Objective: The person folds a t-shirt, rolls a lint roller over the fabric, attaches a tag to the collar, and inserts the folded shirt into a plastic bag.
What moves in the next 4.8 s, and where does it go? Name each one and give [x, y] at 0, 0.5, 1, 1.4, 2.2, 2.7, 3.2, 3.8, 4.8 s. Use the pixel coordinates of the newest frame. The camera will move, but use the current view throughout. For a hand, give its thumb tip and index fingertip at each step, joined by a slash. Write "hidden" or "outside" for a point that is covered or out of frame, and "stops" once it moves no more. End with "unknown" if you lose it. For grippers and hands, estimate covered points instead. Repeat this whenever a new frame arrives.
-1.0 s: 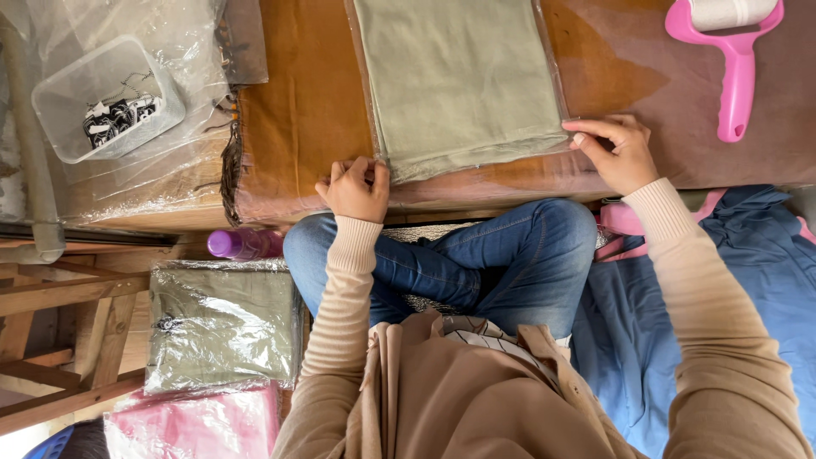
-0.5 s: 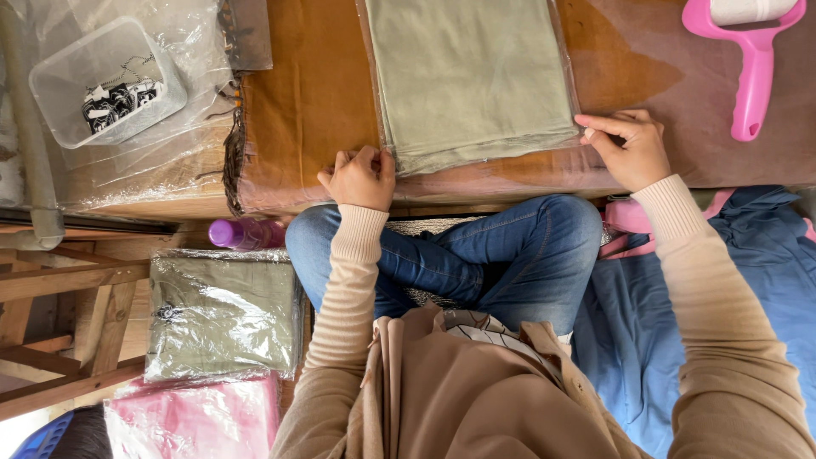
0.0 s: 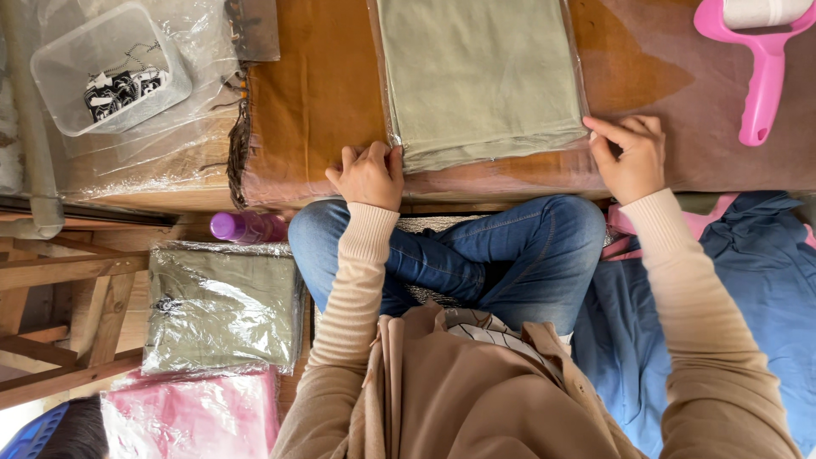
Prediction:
folded olive green t-shirt in clear plastic bag: [479, 66] [476, 59] [476, 59] [476, 59] [476, 59] [476, 59] [476, 59] [472, 51] outside
left hand: [397, 150]/[385, 163] [482, 160]/[476, 113] [481, 157]/[467, 111] [472, 153]/[452, 107] outside outside [470, 123]/[455, 63] [458, 4]/outside outside
right hand: [594, 136]/[587, 120] [514, 140]/[506, 103] [509, 142]/[504, 105] [518, 135]/[521, 96] outside outside [517, 99]/[513, 58] [578, 112]/[610, 77] outside

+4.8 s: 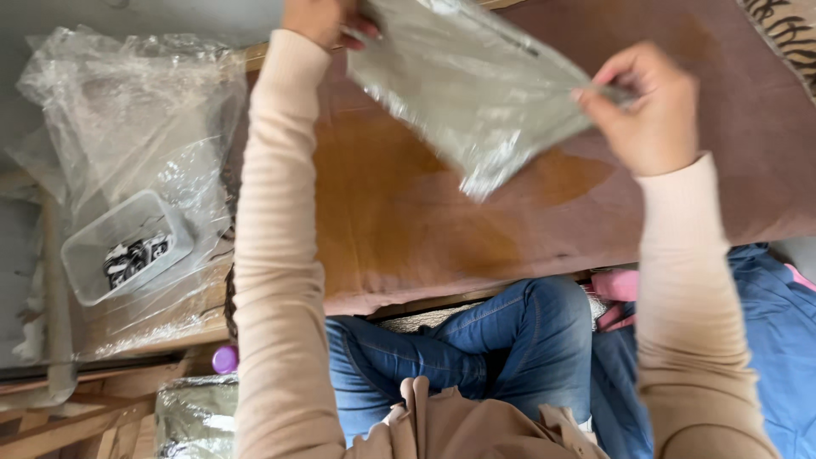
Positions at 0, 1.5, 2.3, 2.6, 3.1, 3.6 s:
folded olive green t-shirt in clear plastic bag: [474, 83] [445, 180] [443, 178] [446, 176] [475, 248] [495, 249]
left hand: [354, 11]/outside [426, 132]/[413, 102] [367, 181]/[338, 161] [375, 206]/[346, 173] [382, 257]/[355, 239] [426, 226]/[411, 214]
right hand: [574, 96]/[598, 92] [456, 146]/[456, 111] [513, 229]/[517, 185] [493, 335]/[474, 314] [518, 313]/[515, 298] [559, 311]/[549, 289]

